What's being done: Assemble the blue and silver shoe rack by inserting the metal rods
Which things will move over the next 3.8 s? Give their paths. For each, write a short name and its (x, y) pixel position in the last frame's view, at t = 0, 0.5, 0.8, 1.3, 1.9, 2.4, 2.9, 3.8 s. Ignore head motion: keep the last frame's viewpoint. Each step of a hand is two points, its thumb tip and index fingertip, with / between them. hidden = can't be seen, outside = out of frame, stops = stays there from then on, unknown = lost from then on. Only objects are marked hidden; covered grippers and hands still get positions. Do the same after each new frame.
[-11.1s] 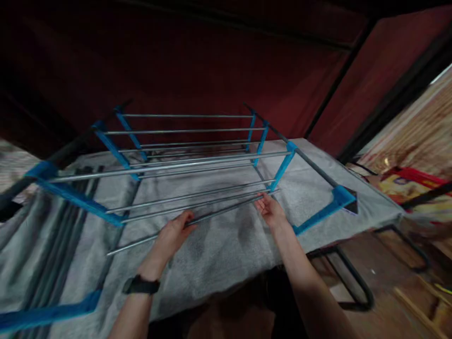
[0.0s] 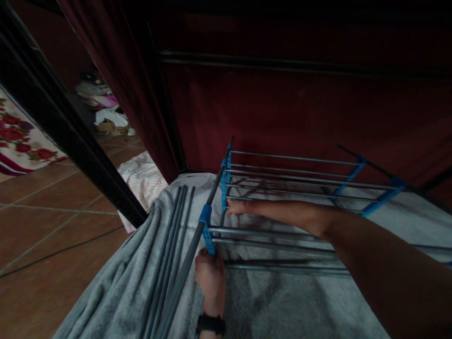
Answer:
blue and silver shoe rack: (293, 217) (297, 220) (303, 218) (306, 224) (305, 220) (304, 220) (304, 219) (306, 223)

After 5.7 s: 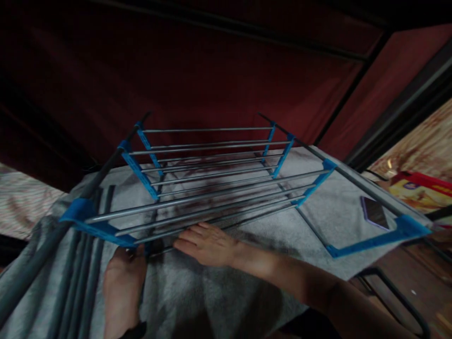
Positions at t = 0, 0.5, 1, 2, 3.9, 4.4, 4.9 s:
blue and silver shoe rack: (219, 184) (218, 188) (219, 189) (219, 190) (236, 181) (235, 180) (249, 187)
left hand: (141, 243)/(141, 248) (138, 255)/(139, 256) (133, 262)/(142, 256) (133, 262)/(143, 256) unknown
right hand: (186, 252)/(177, 249) (195, 242)/(192, 242) (195, 240)/(193, 243) (192, 242)/(191, 242) (305, 218)/(306, 204) (301, 217)/(298, 201) (293, 223)/(295, 208)

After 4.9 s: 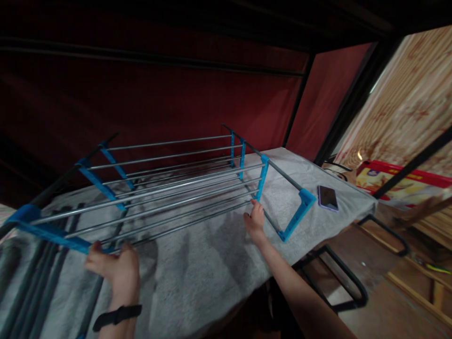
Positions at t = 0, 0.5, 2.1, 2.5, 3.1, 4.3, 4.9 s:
blue and silver shoe rack: (194, 187) (189, 197) (190, 204) (185, 204) (171, 202) (177, 199) (181, 196)
left hand: (135, 242)/(108, 237) (156, 259)/(157, 247) outside outside outside outside outside
right hand: (247, 216)/(250, 203) (235, 240)/(226, 235) (283, 239)/(287, 240) unknown

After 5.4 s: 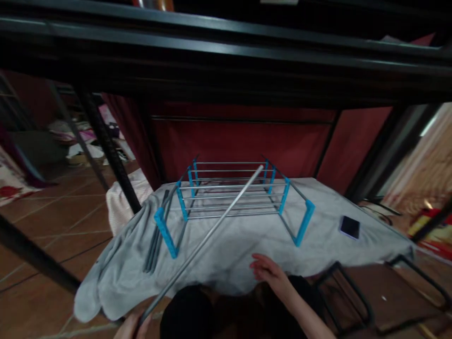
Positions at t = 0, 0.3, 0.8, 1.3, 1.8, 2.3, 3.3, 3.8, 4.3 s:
silver metal rod: (192, 244) (231, 256) (227, 235) (239, 227) (238, 231) (239, 230) (230, 228) (232, 230) (234, 237)
right hand: (257, 271)/(253, 260) (262, 241)/(258, 236) (265, 224)/(265, 223) (274, 223)/(273, 220) (277, 226)/(276, 223) (278, 228)/(278, 226) (272, 227)/(274, 225) (278, 226)/(278, 225) (280, 226)/(281, 225)

